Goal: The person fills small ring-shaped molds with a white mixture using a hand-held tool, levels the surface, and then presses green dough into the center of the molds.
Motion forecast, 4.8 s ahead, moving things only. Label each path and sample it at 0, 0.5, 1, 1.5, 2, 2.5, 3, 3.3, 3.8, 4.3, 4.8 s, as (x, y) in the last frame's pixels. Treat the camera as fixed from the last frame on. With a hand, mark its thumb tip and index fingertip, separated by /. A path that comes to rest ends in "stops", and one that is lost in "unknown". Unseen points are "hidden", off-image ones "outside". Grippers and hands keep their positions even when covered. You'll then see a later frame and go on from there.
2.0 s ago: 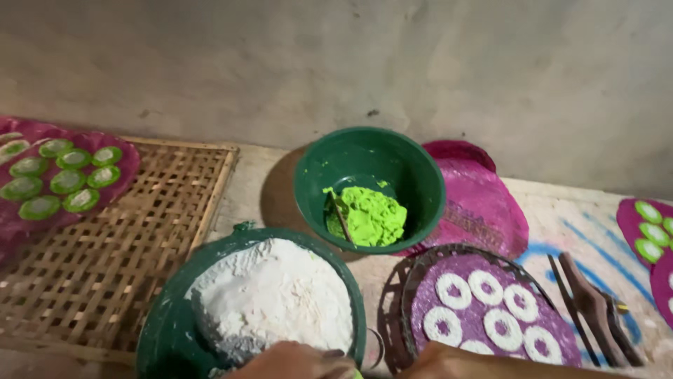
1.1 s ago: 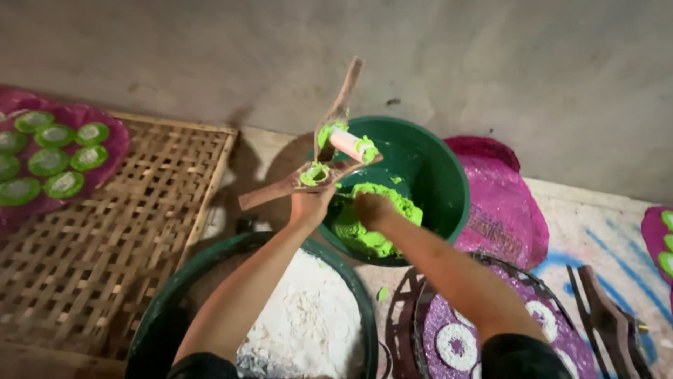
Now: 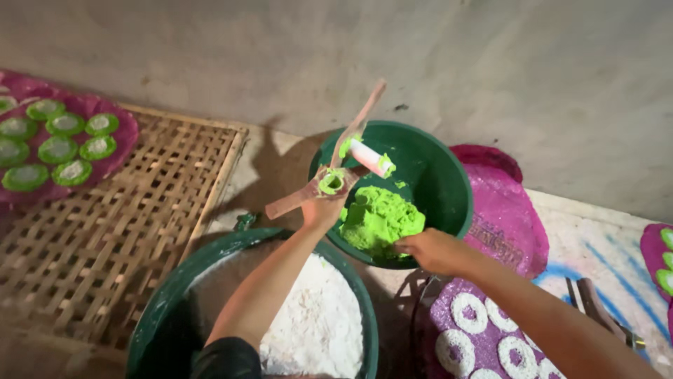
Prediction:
wooden dough press with brass nozzle: (331, 183) (378, 207) (353, 205) (358, 189) (355, 178) (365, 167) (337, 163) (337, 182) (337, 184) (341, 184) (370, 206)
wooden spatula for green dough: (404, 248) (421, 214) (439, 216) (434, 193) (432, 192) (411, 196) (418, 237) (434, 248) stops
left hand: (350, 181)/(343, 174) (389, 224)/(384, 197) (377, 226)/(369, 193) (375, 202)/(366, 168) (370, 177)/(366, 172) (369, 177)/(354, 137) (352, 175)/(340, 161) (354, 183)/(343, 168) (356, 183)/(348, 174) (358, 183)/(349, 171) (383, 232)/(388, 218)
right hand: (406, 248)/(395, 240) (435, 224)/(432, 221) (473, 231)/(462, 220) (456, 205)/(450, 200) (444, 205)/(437, 197) (411, 215)/(406, 199) (430, 255)/(423, 239) (388, 305)/(385, 298) (351, 279)/(348, 258) (406, 300)/(390, 284) (442, 217)/(436, 191)

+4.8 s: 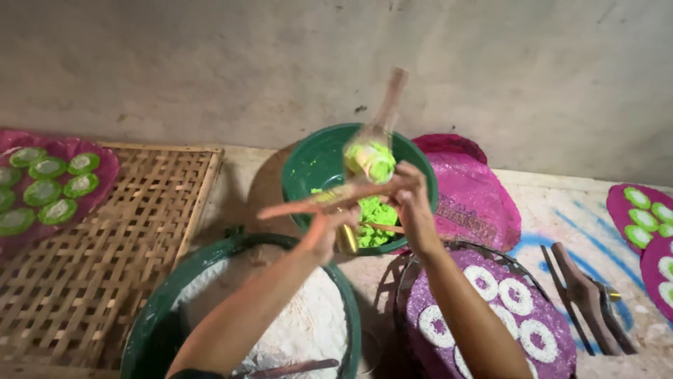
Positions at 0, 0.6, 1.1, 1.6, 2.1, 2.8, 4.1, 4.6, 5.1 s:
wooden dough press with brass nozzle: (336, 197) (473, 343) (545, 324) (499, 300) (473, 299) (538, 333) (596, 350) (576, 308) (547, 291)
left hand: (354, 220)/(358, 207) (458, 362)/(471, 322) (566, 373)/(563, 322) (419, 261)/(430, 259) (390, 256)/(404, 260) (450, 275)/(466, 280) (517, 275)/(529, 285) (510, 239)/(521, 248) (488, 226)/(506, 236)
right hand: (397, 194)/(393, 173) (535, 377)/(569, 371) (634, 365)/(566, 343) (540, 305)/(537, 345) (509, 307)/(514, 337) (580, 351)/outside (634, 374)/outside (611, 327)/(611, 361) (579, 310)/(579, 338)

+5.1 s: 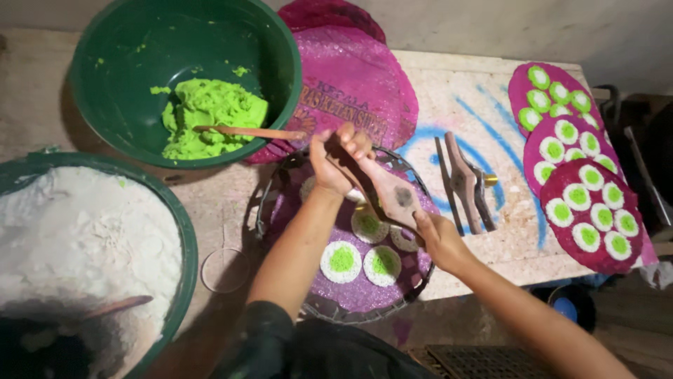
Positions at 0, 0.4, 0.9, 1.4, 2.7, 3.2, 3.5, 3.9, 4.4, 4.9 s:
wooden dough press with brass nozzle: (391, 197) (432, 209) (408, 206) (369, 226) (386, 208) (397, 181) (388, 179) (388, 180) (485, 210) (502, 257)
round woven tray with purple mat and dough rings: (349, 232) (355, 234) (367, 231) (378, 236) (378, 236) (378, 236) (378, 236) (380, 241) (381, 247) (368, 247)
left hand: (329, 129)/(347, 140) (302, 162)/(299, 146) (285, 252)/(271, 229) (261, 168)/(310, 153) (308, 144)/(334, 164) (330, 107)/(349, 129) (324, 112)/(341, 131) (333, 130)/(353, 144) (323, 193)/(315, 174) (289, 218)/(287, 204)
right hand: (422, 212)/(424, 236) (464, 238)/(429, 254) (445, 231)/(419, 254) (407, 233)/(405, 269) (414, 220)/(418, 246) (424, 191)/(428, 219) (412, 189)/(420, 218) (416, 196)/(411, 217) (457, 245)/(469, 230) (457, 271)/(461, 265)

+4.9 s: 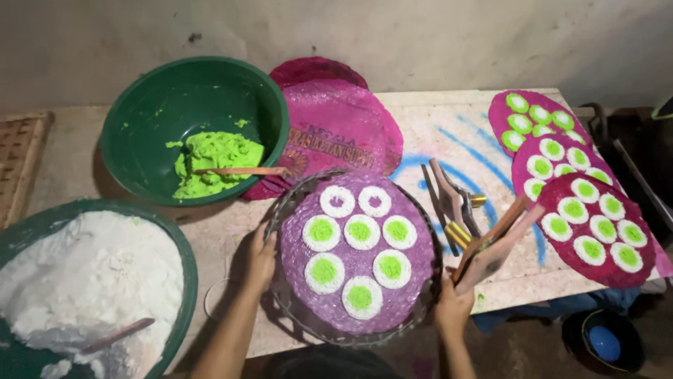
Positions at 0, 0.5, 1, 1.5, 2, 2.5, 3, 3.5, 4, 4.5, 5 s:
wooden dough press with brass nozzle: (486, 255) (458, 193) (328, 244) (147, 331) outside (116, 146) (87, 138) (110, 146) (87, 128) (71, 131) (89, 128)
wooden spatula for green dough: (242, 171) (242, 171) (242, 171) (242, 171) (242, 171) (232, 167) (252, 101) (237, 121) (219, 106) (231, 144) (230, 153)
round woven tray with purple mat and dough rings: (354, 258) (354, 262) (329, 240) stops
left hand: (276, 235)/(275, 223) (282, 305)/(270, 292) (259, 301)/(243, 256) (133, 354)/(170, 341) (22, 248)/(56, 237) (129, 163)/(136, 169) (111, 155)/(114, 152) (124, 164)/(129, 159) (100, 141)/(101, 130) (93, 145)/(99, 138) (111, 133)/(99, 123)
right hand: (444, 274)/(449, 269) (439, 222)/(447, 212) (354, 272)/(359, 253) (115, 359)/(149, 324) (140, 233)/(171, 219) (191, 150)/(185, 125) (214, 108)/(209, 99) (202, 124)/(187, 108) (190, 109)/(177, 92) (198, 140)/(197, 143) (180, 167)/(183, 169)

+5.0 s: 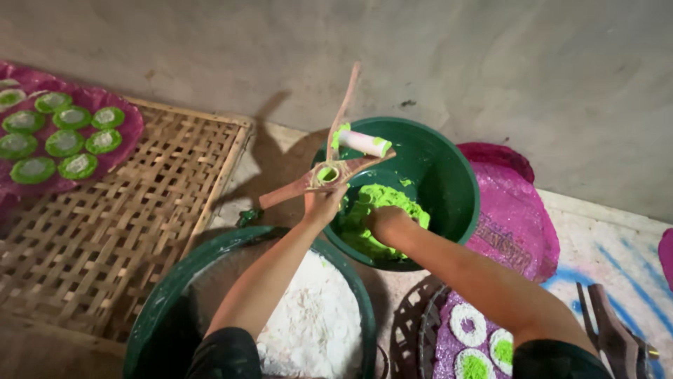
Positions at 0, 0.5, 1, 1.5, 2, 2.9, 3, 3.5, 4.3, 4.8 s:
wooden dough press with brass nozzle: (328, 175) (335, 175) (370, 211) (377, 210) (380, 207) (359, 186) (362, 187) (371, 173) (453, 307) outside
wooden spatula for green dough: (417, 224) (424, 238) (424, 221) (428, 225) (430, 223) (433, 206) (421, 199) (408, 210) (382, 220) (382, 220)
left hand: (344, 184)/(337, 173) (353, 183)/(346, 170) (389, 225)/(387, 207) (393, 221)/(388, 197) (397, 222)/(389, 189) (380, 201)/(375, 179) (379, 190)/(373, 169) (378, 182)/(369, 157) (446, 340)/(461, 297) outside
right hand: (373, 225)/(371, 227) (426, 246)/(416, 238) (409, 237)/(405, 228) (414, 238)/(414, 231) (414, 232)/(412, 223) (445, 223)/(438, 211) (438, 220)/(429, 199) (408, 218)/(406, 205) (606, 308)/(583, 262) outside

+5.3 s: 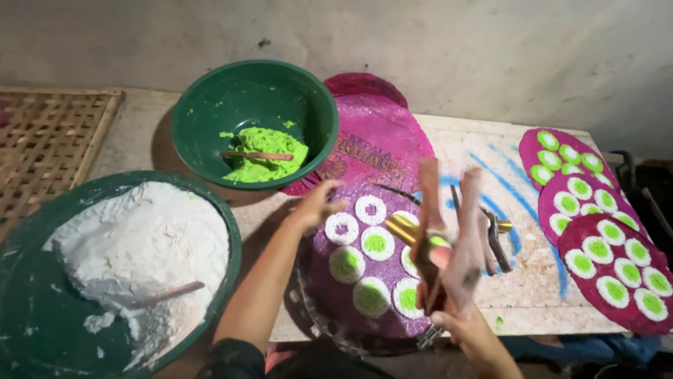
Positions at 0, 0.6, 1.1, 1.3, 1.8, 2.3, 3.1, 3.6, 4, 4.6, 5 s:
wooden dough press with brass nozzle: (448, 258) (446, 261) (403, 271) (386, 279) (375, 241) (370, 243) (406, 284) (380, 260) (408, 114) (358, 141) (358, 141)
left hand: (347, 210)/(349, 187) (313, 276)/(298, 260) (317, 298)/(291, 282) (282, 229)/(310, 210) (290, 174)/(302, 176) (287, 170)/(302, 176) (345, 198)/(356, 204) (288, 167)/(322, 170) (250, 284)/(262, 283) (299, 284)/(296, 268) (322, 286)/(306, 267)
right hand: (434, 317)/(436, 276) (424, 312)/(432, 288) (426, 297)/(403, 298) (412, 286)/(386, 311) (399, 238)/(402, 275) (383, 240)/(391, 268) (431, 281)/(429, 311) (408, 257)/(390, 277) (390, 150)/(382, 159) (390, 175)/(397, 158) (446, 232)/(449, 225)

